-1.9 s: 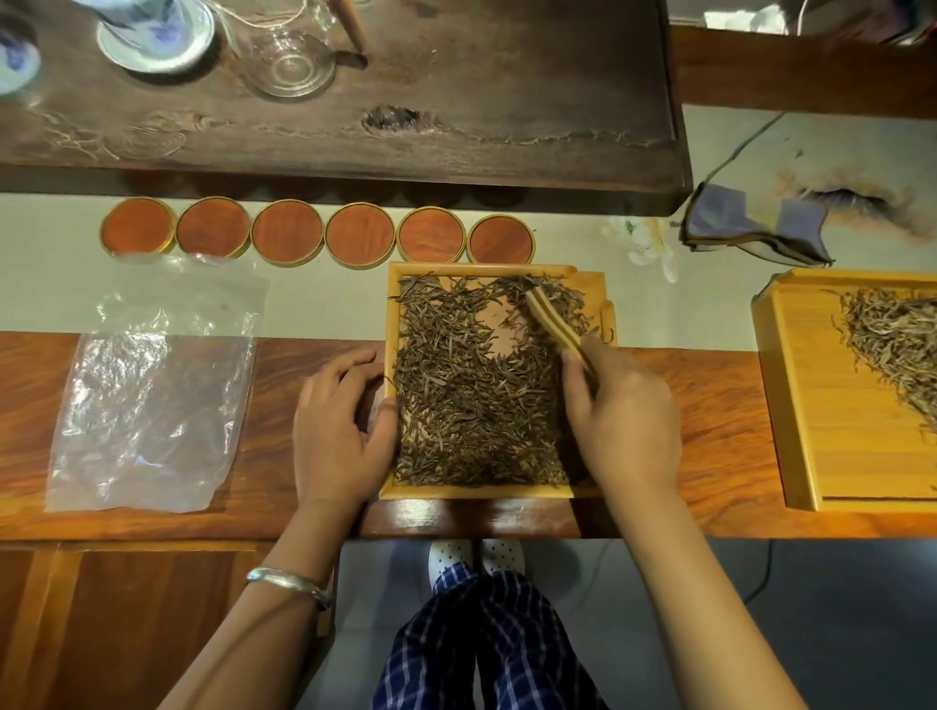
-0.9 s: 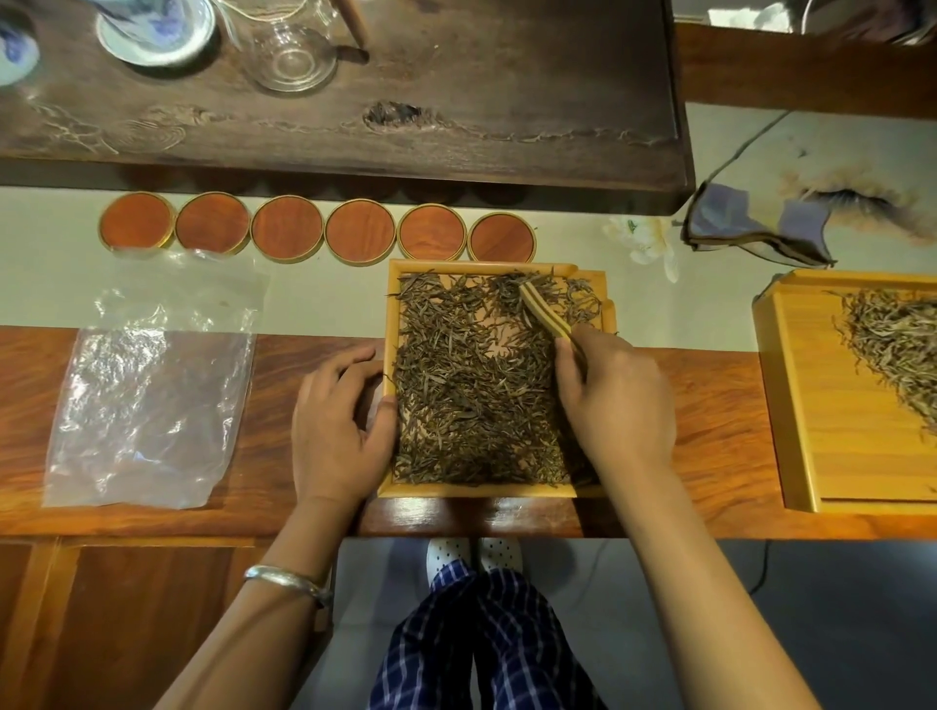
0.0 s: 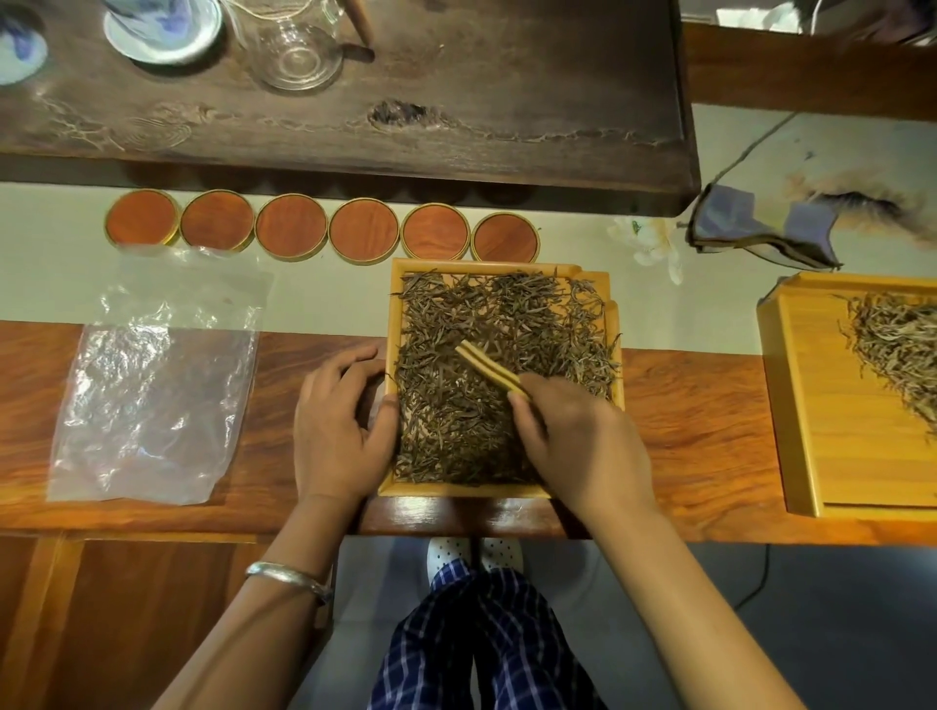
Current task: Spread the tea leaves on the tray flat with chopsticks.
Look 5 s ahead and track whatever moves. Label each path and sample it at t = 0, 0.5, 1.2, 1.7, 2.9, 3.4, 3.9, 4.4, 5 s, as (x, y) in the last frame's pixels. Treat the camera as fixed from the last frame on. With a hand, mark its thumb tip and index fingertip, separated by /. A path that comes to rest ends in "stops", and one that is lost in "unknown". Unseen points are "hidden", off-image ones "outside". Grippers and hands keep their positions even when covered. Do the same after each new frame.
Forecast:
bamboo chopstick-like tongs: (507, 379) (578, 392) (574, 408) (565, 334) (617, 318) (630, 324) (563, 390) (539, 399) (584, 410)
right hand: (513, 391)/(517, 380) (583, 418)/(591, 397) (581, 437)/(586, 420) (573, 348)/(577, 357) (623, 332)/(623, 343) (641, 340)/(640, 355) (570, 416)/(576, 398) (543, 421)/(550, 406) (594, 441)/(600, 421)

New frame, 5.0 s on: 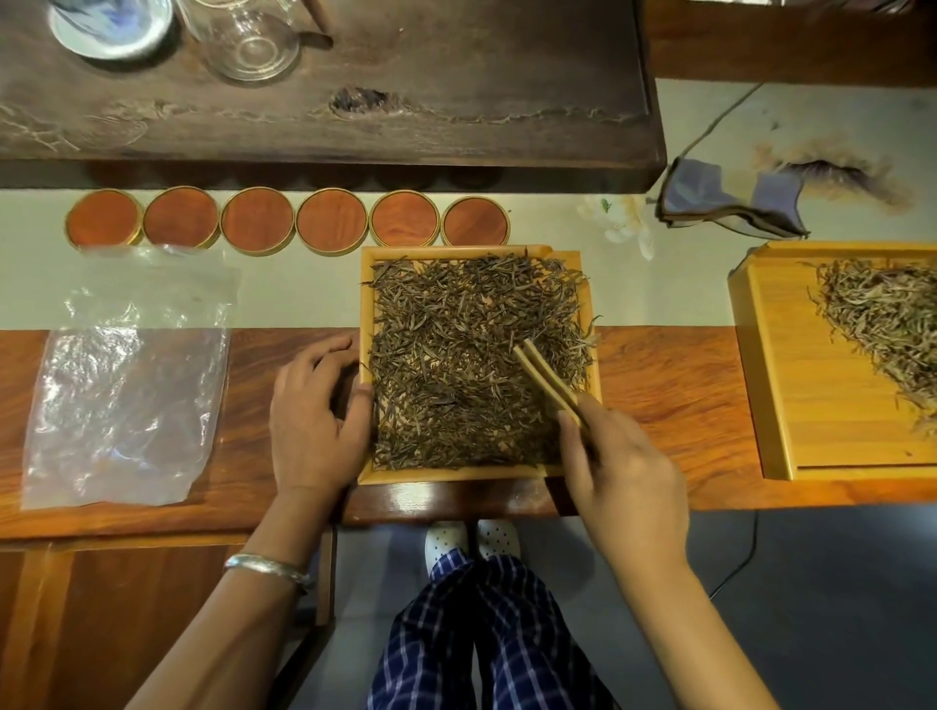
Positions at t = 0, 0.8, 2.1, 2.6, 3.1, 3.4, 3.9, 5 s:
bamboo chopstick-like tongs: (558, 388) (589, 416) (525, 433) (497, 431) (477, 423) (591, 298) (571, 139) (579, 149)
right hand: (568, 418)/(574, 398) (600, 444)/(606, 429) (539, 464)/(545, 443) (507, 460)/(512, 438) (485, 449)/(494, 429) (590, 316)/(589, 312) (570, 148)/(590, 139) (599, 370)/(580, 368)

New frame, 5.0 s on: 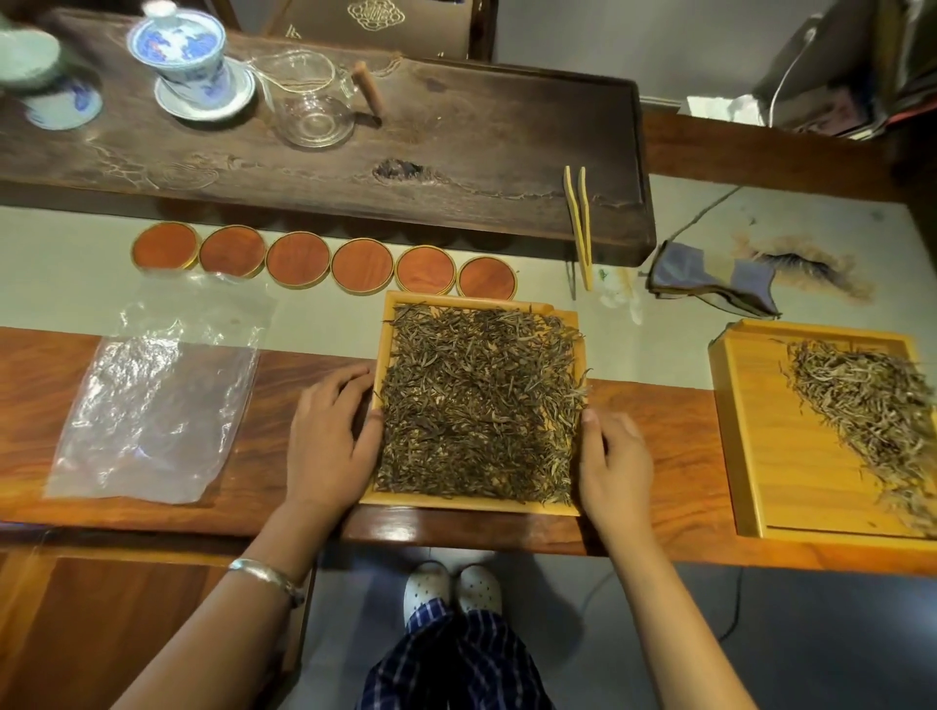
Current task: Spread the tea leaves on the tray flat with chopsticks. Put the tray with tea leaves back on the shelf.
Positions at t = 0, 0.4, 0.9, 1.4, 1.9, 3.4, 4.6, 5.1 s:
square bamboo tray of tea leaves: (477, 403) (473, 402) (370, 367) hidden hidden hidden hidden hidden
left hand: (375, 406)/(376, 375) (364, 402)/(379, 368) (206, 374)/(236, 331) unknown
right hand: (588, 417)/(571, 414) (578, 418)/(566, 399) (529, 355)/(513, 334) unknown

